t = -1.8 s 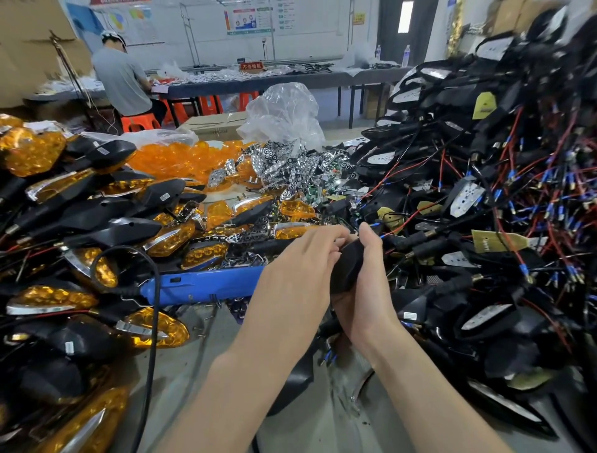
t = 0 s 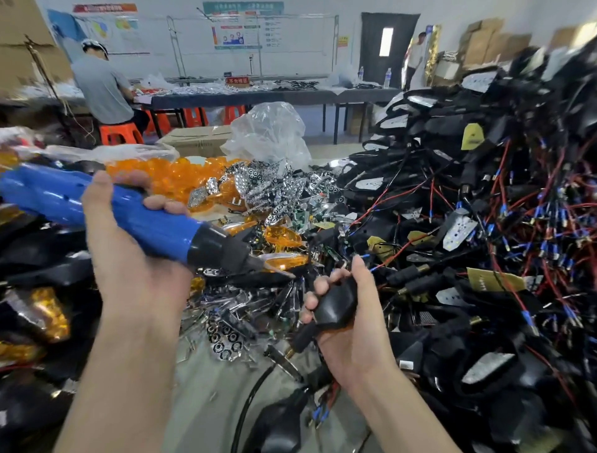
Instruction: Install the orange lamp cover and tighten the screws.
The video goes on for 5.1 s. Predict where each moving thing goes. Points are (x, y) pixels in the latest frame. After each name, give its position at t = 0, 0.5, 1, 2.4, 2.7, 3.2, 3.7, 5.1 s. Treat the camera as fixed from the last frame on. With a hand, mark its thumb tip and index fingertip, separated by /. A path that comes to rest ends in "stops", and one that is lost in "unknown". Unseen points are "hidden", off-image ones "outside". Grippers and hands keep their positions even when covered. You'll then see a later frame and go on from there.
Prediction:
blue electric screwdriver: hidden hidden (176, 225) (194, 231) (190, 213) (192, 238) (181, 249) (165, 352)
black turn signal with orange lamp cover: (336, 304) (323, 308) (315, 308) (315, 312) (316, 310) (317, 305) (293, 306) (317, 309)
right hand: (347, 256)/(330, 281) (331, 261)/(318, 289) (329, 263)/(308, 288) (324, 263)/(310, 287) (321, 266)/(310, 286) (305, 275)/(302, 291) (309, 264)/(280, 282) (323, 268)/(296, 279)

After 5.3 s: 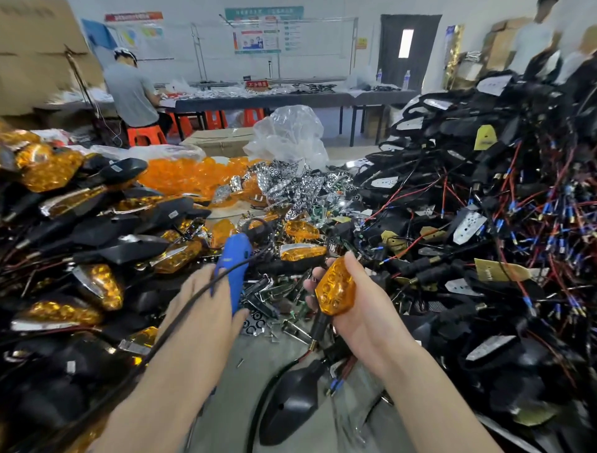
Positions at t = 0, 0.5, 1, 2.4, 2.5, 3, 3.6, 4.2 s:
black turn signal with orange lamp cover: (335, 289) (343, 287) (329, 288) (328, 286) (334, 283) (326, 286) (328, 288) (347, 293)
left hand: (248, 303)/(226, 268) (302, 344)/(305, 333) (300, 274)/(311, 255) (312, 287)/(321, 269) (306, 284)/(320, 280) (316, 290)/(326, 284) (324, 299)/(326, 277) (270, 317)/(276, 297)
right hand: (342, 252)/(320, 262) (351, 249)/(336, 258) (339, 255)/(319, 261) (320, 261)/(317, 262) (332, 258)/(326, 258) (323, 263)/(316, 263) (322, 259)/(320, 259) (345, 253)/(345, 267)

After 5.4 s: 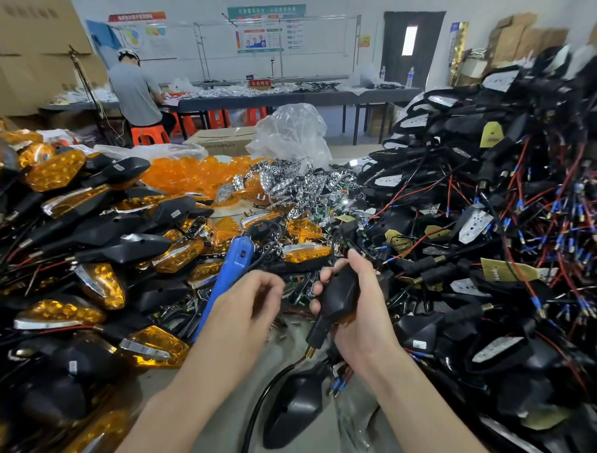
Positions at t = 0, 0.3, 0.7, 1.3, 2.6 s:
blue electric screwdriver: (220, 294) (220, 294) (220, 294) (224, 297) (192, 221)
left hand: (281, 293)/(287, 296) (311, 276)/(329, 261) (322, 270)/(343, 250) (252, 338)/(247, 318) (168, 171)/(193, 175)
right hand: (342, 249)/(333, 270) (337, 250)/(325, 269) (328, 250)/(308, 257) (343, 251)/(336, 269) (341, 250)/(332, 270)

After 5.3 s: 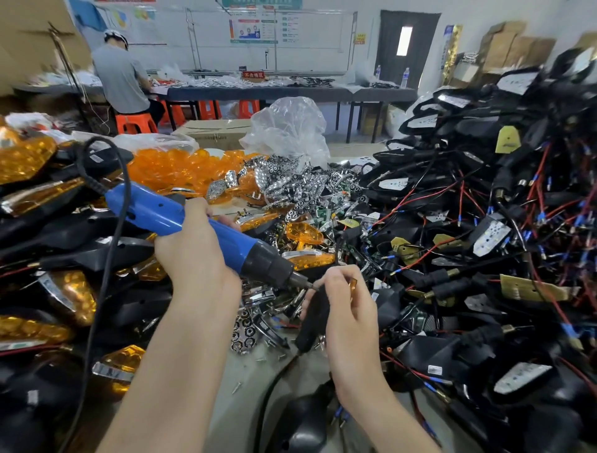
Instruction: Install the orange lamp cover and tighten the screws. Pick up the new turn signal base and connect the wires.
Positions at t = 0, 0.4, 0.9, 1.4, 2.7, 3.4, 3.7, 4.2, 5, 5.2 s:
blue electric screwdriver: (213, 238) (179, 272) (211, 351) (206, 357) (217, 367) stops
black turn signal with orange lamp cover: (322, 306) (352, 296) (344, 310) (305, 306) (353, 267) (385, 320) (301, 200) outside (16, 129) (16, 129)
left hand: (207, 202)/(205, 212) (182, 209)/(200, 226) (218, 289)/(238, 310) (224, 278)/(233, 297) (358, 338)/(389, 399) unknown
right hand: (326, 272)/(318, 289) (369, 242)/(354, 270) (346, 256)/(334, 294) (290, 258)/(285, 282) (339, 207)/(312, 231) (361, 271)/(342, 285) (359, 207)/(322, 228) (233, 160)/(222, 162) (341, 219)/(335, 220) (395, 225)/(387, 220)

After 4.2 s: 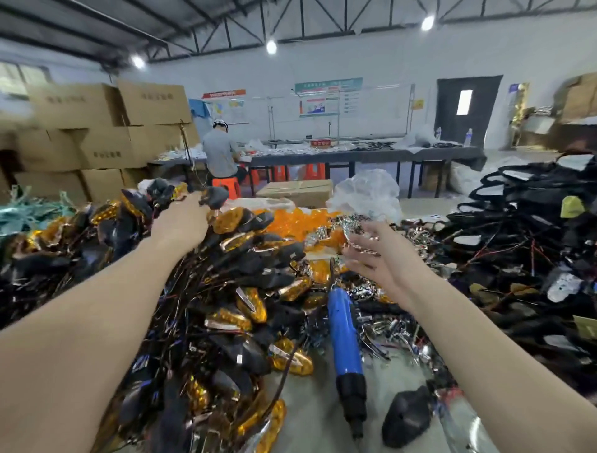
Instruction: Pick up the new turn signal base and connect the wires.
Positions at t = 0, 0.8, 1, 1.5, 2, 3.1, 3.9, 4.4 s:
black turn signal base with LED board and wires: hidden hidden hidden hidden (501, 201) (453, 290) (439, 292) (428, 289)
left hand: (202, 205)/(193, 206) (337, 238)/(330, 229) (404, 270)/(400, 268) (425, 266)/(418, 282) (465, 192)/(467, 202) (423, 284)/(427, 283) (440, 292)/(437, 277) (427, 280)/(419, 279)
right hand: (364, 225)/(357, 226) (428, 264)/(423, 265) (472, 271)/(465, 267) (511, 279)/(501, 268) (546, 214)/(486, 222) (454, 270)/(455, 270) (434, 266)/(420, 264) (444, 268)/(420, 275)

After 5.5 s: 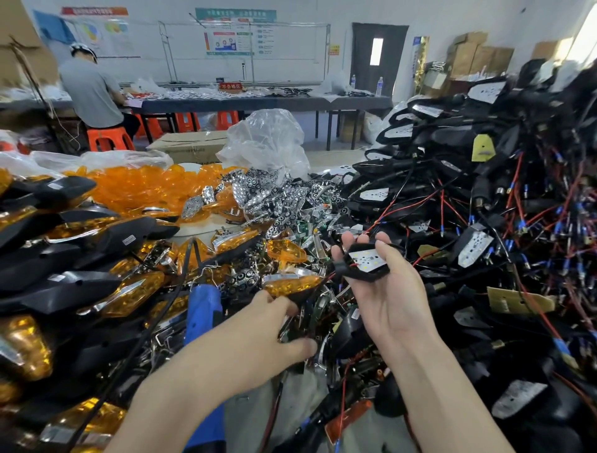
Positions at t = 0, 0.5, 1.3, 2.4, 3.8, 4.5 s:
black turn signal base with LED board and wires: (365, 262) (382, 257) (355, 262) (353, 267) (356, 273) (356, 275)
left hand: (321, 340)/(302, 313) (272, 267)/(292, 234) (298, 280)/(305, 267) (339, 283)/(333, 253) (304, 410)/(301, 389) (313, 340)/(326, 325)
right hand: (372, 242)/(371, 235) (390, 238)/(393, 233) (362, 241)/(362, 235) (365, 240)/(351, 236) (360, 246)/(357, 240) (357, 251)/(355, 244)

